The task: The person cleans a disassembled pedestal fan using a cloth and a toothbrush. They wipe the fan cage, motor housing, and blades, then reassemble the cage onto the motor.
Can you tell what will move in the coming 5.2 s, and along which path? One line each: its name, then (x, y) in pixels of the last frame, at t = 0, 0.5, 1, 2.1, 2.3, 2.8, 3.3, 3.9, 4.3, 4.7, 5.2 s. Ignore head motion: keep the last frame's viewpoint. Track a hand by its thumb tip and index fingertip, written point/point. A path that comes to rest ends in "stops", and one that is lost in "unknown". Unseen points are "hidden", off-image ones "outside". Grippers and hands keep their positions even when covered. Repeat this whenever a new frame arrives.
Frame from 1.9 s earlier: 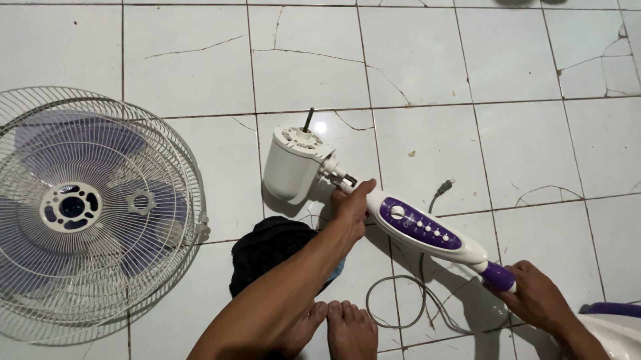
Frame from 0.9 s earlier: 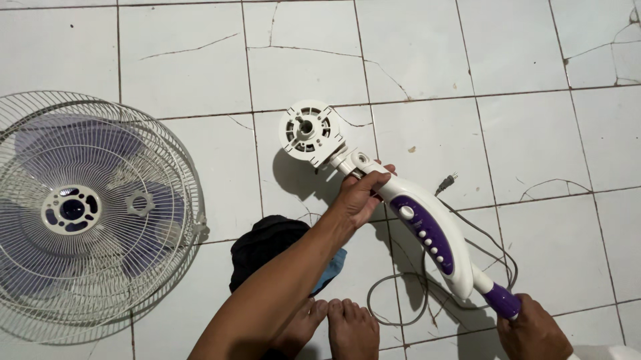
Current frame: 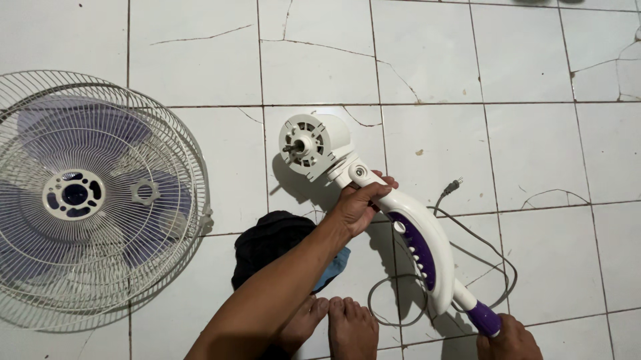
white and purple fan motor with stand: (386, 198) (386, 198) (389, 197) (367, 194) (368, 194) (355, 188) (361, 183) (369, 183) (372, 188) stops
white wire rear fan cage: (73, 195) (73, 195) (73, 195) (73, 195) (73, 195) (73, 195) (73, 195) (73, 195) (54, 199) (58, 200) (37, 169)
white plastic lock nut: (145, 191) (145, 191) (145, 191) (145, 191) (145, 191) (145, 191) (145, 191) (145, 191) (145, 191) (132, 201) (228, 178)
left hand: (386, 190)/(380, 175) (388, 191)/(382, 176) (391, 186)/(385, 184) (370, 191)/(368, 189) (358, 198)/(361, 198) (325, 200)/(314, 192) (220, 190)/(219, 187) outside outside outside outside
right hand: (485, 335)/(496, 321) (488, 337)/(501, 321) (490, 330)/(503, 315) (359, 213)/(350, 169) (358, 211)/(352, 164) (336, 207)/(336, 150) (324, 193)/(365, 136) (325, 187)/(364, 133) (324, 182)/(357, 132) (330, 181)/(354, 128) (330, 179)/(356, 129)

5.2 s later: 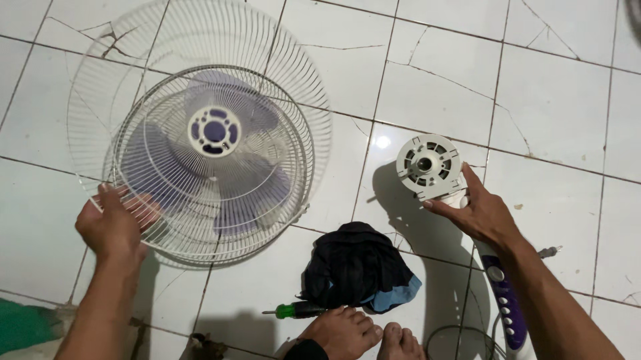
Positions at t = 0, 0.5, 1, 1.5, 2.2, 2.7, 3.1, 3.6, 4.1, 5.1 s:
white and purple fan motor with stand: (475, 226) (477, 223) (483, 220) (488, 218) (487, 218) (485, 211) stops
white wire rear fan cage: (214, 131) (380, 140) (438, 158) (444, 154) (442, 153) (442, 148) stops
white plastic lock nut: (348, 179) (449, 183) (406, 245) (387, 223) (363, 197) (366, 187) stops
left hand: (105, 186)/(125, 188) (262, 182)/(276, 185) (321, 190)/(334, 194) (330, 183)/(343, 186) (336, 176)/(345, 185) (347, 175)/(345, 179) (347, 173)/(345, 177) (350, 172)/(347, 175) stops
right hand: (429, 207)/(462, 165) (429, 201)/(464, 163) (431, 211)/(461, 174) (435, 211)/(463, 179) (450, 207)/(474, 180) (457, 207)/(478, 183) (466, 208)/(482, 185) (526, 188)/(529, 173) (518, 147)/(532, 130) (424, 170)/(443, 137)

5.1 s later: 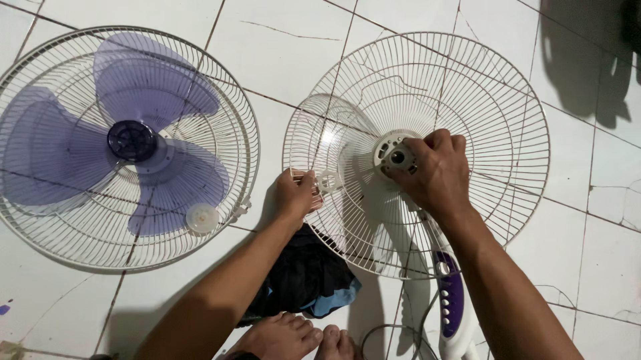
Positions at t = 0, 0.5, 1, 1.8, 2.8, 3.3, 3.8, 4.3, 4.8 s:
white plastic lock nut: (325, 183) (325, 183) (335, 185) (400, 155) stops
left hand: (312, 171)/(309, 175) (333, 188)/(326, 156) (339, 194)/(332, 165) (402, 166)/(396, 135) (399, 171)/(403, 143) (400, 168)/(402, 146) (403, 165)/(386, 148) (405, 162)/(387, 137) (398, 170)/(384, 150)
right hand: (386, 176)/(406, 145) (390, 172)/(407, 146) (391, 174)/(411, 147) (404, 169)/(413, 140) (396, 187)/(419, 141) (400, 184)/(411, 140) (397, 186)/(415, 132) (400, 182)/(418, 132) (396, 184)/(417, 128)

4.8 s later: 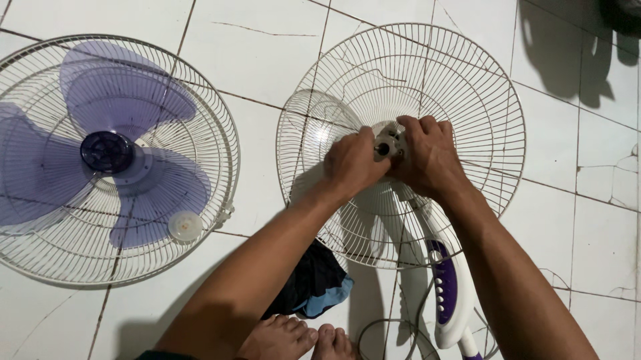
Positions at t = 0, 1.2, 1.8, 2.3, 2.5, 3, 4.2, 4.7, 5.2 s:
white and purple fan motor with stand: (421, 210) (421, 210) (421, 210) (421, 210) (421, 210) (418, 195) (412, 190) (419, 189) (413, 189)
white wire rear fan cage: (386, 147) (384, 146) (385, 141) (385, 137) (387, 137) (387, 137) (395, 136) (400, 137) (392, 138)
white plastic lock nut: (384, 149) (381, 147) (383, 141) (383, 139) (385, 140) (385, 139) (393, 136) (401, 136) (395, 138)
left hand: (384, 163)/(368, 143) (384, 148)/(377, 144) (386, 143)/(379, 138) (397, 144)/(380, 131) (392, 139)/(385, 133) (392, 138)/(385, 132) (404, 161)/(376, 113) (299, 89)/(285, 48) (287, 98)/(284, 67)
right hand: (382, 176)/(401, 119) (465, 107)/(467, 76) (494, 99)/(504, 55) (494, 107)/(509, 63) (494, 110)/(517, 71) (429, 206)/(423, 167) (389, 197)/(405, 166) (391, 194)/(406, 165) (395, 174)/(408, 146)

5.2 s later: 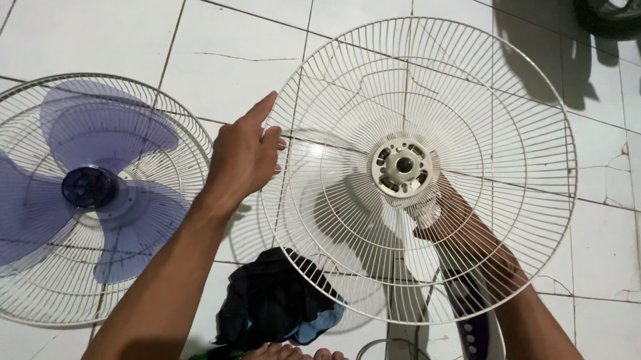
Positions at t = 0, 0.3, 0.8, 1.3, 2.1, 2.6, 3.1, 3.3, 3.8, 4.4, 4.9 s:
left hand: (279, 131)/(274, 96) (274, 144)/(266, 109) (280, 139)/(277, 102) (288, 140)/(255, 95) (420, 201)/(402, 147) (424, 190)/(402, 153) (429, 182)/(408, 157) (427, 189)/(450, 118) (424, 190)/(401, 140) (412, 188)/(427, 152) (420, 190)/(394, 142)

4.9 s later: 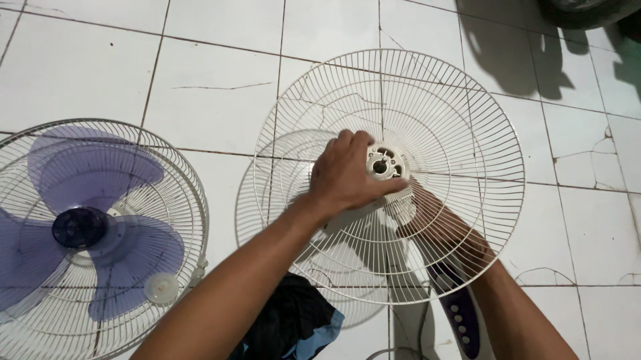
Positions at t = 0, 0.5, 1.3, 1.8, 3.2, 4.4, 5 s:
left hand: (396, 187)/(368, 145) (404, 190)/(372, 150) (398, 187)/(371, 164) (379, 180)/(380, 161) (377, 177)/(375, 164) (380, 167)/(381, 152) (376, 168)/(372, 161)

